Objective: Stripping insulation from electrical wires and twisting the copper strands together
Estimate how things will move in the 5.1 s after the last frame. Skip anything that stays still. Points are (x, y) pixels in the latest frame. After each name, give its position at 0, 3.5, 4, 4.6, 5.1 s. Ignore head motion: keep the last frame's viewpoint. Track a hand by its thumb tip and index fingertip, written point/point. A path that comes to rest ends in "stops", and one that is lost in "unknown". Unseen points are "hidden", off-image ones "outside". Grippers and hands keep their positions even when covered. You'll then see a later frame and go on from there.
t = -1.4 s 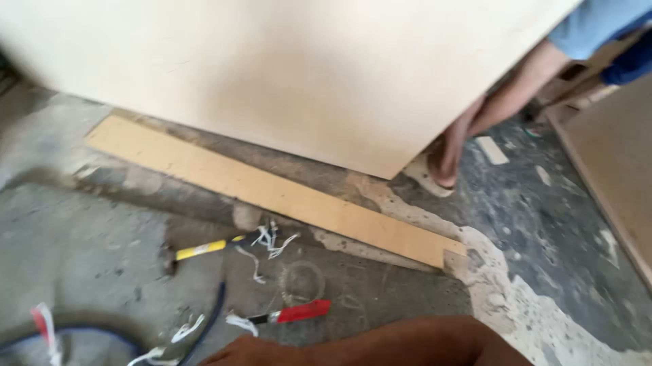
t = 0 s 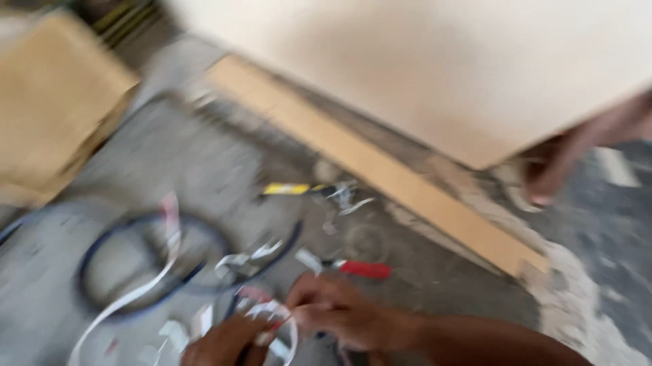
white cable with red and white wires: (292, 330) hidden hidden (286, 365) (280, 332)

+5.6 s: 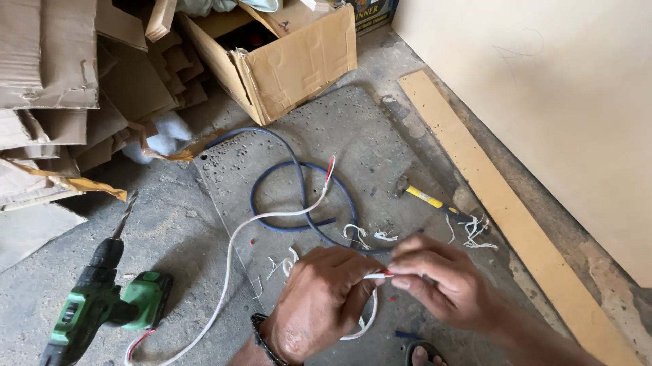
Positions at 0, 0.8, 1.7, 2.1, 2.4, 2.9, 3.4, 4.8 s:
white cable with red and white wires: (367, 325) (349, 339) (314, 258) (319, 225) stops
white cable with red and white wires: (229, 259) (229, 259) (229, 259) (193, 283) (193, 290) (258, 333) (280, 295) (312, 311)
red utility knife: hidden (452, 297) (452, 297) (455, 270) (452, 264) (459, 279) (415, 296) (388, 262)
left hand: (365, 288)/(379, 275) (371, 258)/(371, 261) (240, 288)/(223, 283) (230, 278)/(228, 270) (247, 277)/(245, 275) outside (283, 300)/(283, 295) (350, 250)/(346, 245)
right hand: (395, 278)/(391, 268) (363, 296)/(346, 251) (455, 196)/(451, 201) (460, 280)/(463, 259) (453, 267)/(461, 256) (451, 260)/(445, 264) (404, 307)/(401, 306) (401, 258)/(385, 223)

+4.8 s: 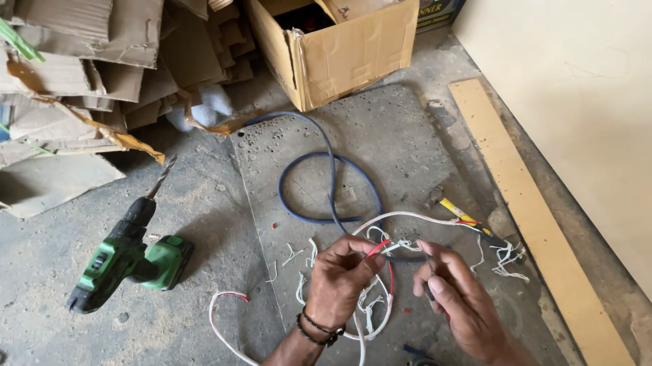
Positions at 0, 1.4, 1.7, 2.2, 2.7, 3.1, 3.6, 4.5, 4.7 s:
white cable with red and white wires: (361, 341) (385, 324) (397, 315) (411, 311) (413, 312) (419, 312) (414, 312) (416, 324) (419, 328)
red utility knife: (436, 295) (427, 298) (425, 300) (430, 301) (436, 308) (436, 309) (446, 309) (460, 316) (455, 317)
left hand: (379, 263)/(376, 257) (389, 284)/(387, 280) (389, 290)/(389, 286) (391, 283)/(386, 285) (395, 288)/(388, 291) (393, 299)/(394, 293) (395, 295)/(397, 303) (409, 308)/(411, 316) (415, 318)/(408, 314)
right hand: (433, 282)/(421, 242) (410, 302)/(402, 261) (407, 304)/(399, 270) (403, 306)/(400, 265) (413, 315)/(402, 271) (411, 315)/(405, 280) (418, 322)/(406, 281) (436, 332)/(423, 287) (433, 333)/(419, 291)

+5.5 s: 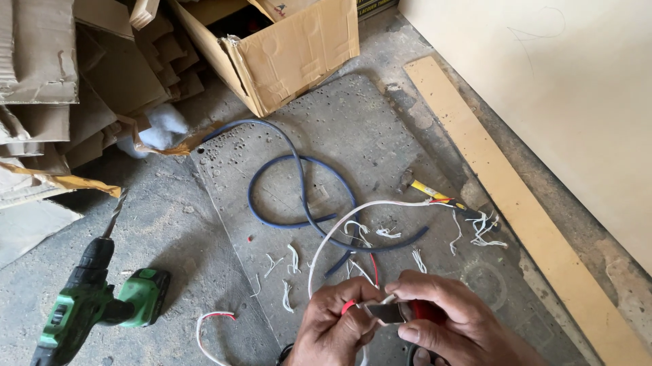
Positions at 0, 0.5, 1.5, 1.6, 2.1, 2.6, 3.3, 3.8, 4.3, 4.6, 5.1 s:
white cable with red and white wires: (365, 351) (362, 337) (358, 358) (359, 355) (358, 324) (358, 336) (362, 354) (358, 333) (360, 342) (355, 361) (348, 361)
red utility knife: (420, 311) (424, 316) (423, 315) (419, 315) (396, 308) (396, 308) (400, 305) (443, 287) (421, 316) (425, 301) (414, 314)
left hand: (372, 313)/(381, 319) (370, 324)/(379, 322) (391, 303)/(384, 300) (389, 303)/(380, 302) (368, 283)/(369, 289) (367, 284)/(367, 287) (367, 284)/(374, 295) (392, 312)/(388, 306) (389, 316)/(390, 315) (384, 311)/(383, 309) (376, 299)/(373, 300)
right hand: (408, 333)/(394, 297) (411, 340)/(395, 304) (406, 287)/(403, 300) (404, 288)/(399, 297) (399, 309)/(383, 277) (396, 307)/(377, 280) (400, 307)/(376, 281) (409, 288)/(408, 300) (398, 293)/(397, 298) (398, 293)/(392, 292) (409, 306)/(385, 300)

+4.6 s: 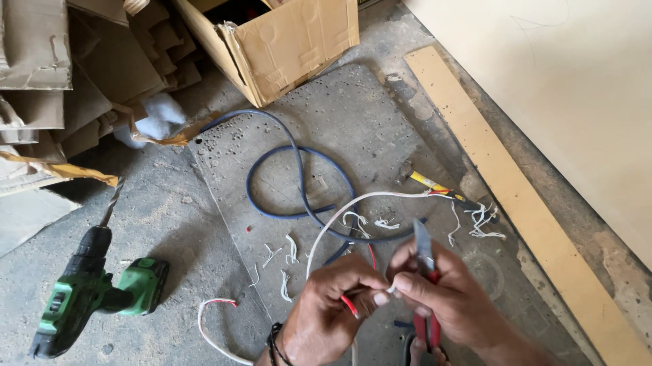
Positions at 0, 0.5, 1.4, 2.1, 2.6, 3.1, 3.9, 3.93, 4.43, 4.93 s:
white cable with red and white wires: (354, 348) (347, 348) (353, 347) (354, 331) (351, 360) (351, 365) outside outside (263, 362) (356, 352)
red utility knife: (427, 290) (413, 302) (414, 302) (439, 292) (425, 278) (422, 305) (433, 307) (433, 307) (527, 222) (422, 273)
left hand: (385, 299)/(385, 297) (377, 286)/(374, 288) (380, 296)/(377, 297) (387, 302)/(389, 296) (368, 285)/(372, 286) (381, 295)/(388, 290) (386, 297)/(383, 299) (385, 298)/(381, 300) (363, 308)/(364, 316) (373, 285)/(381, 295)
right hand: (400, 281)/(393, 280) (411, 295)/(386, 288) (412, 302)/(383, 295) (405, 286)/(407, 299) (404, 291)/(403, 261) (409, 273)/(404, 281) (401, 291)/(396, 284) (402, 291)/(395, 284) (500, 218)/(500, 209) (414, 272)/(407, 239)

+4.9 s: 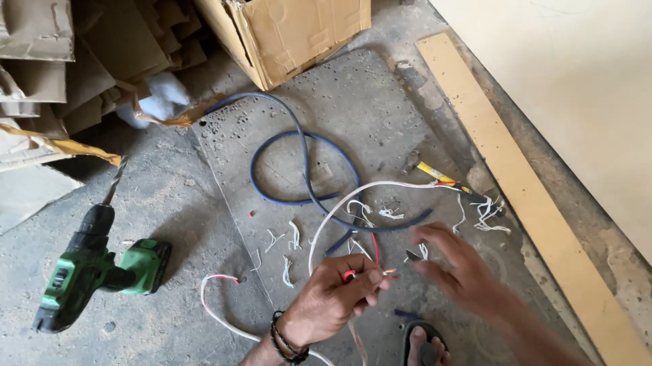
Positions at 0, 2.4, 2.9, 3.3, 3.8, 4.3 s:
white cable with red and white wires: (357, 341) hidden hidden hidden (253, 335) (262, 331)
red utility knife: (426, 264) outside outside outside hidden hidden

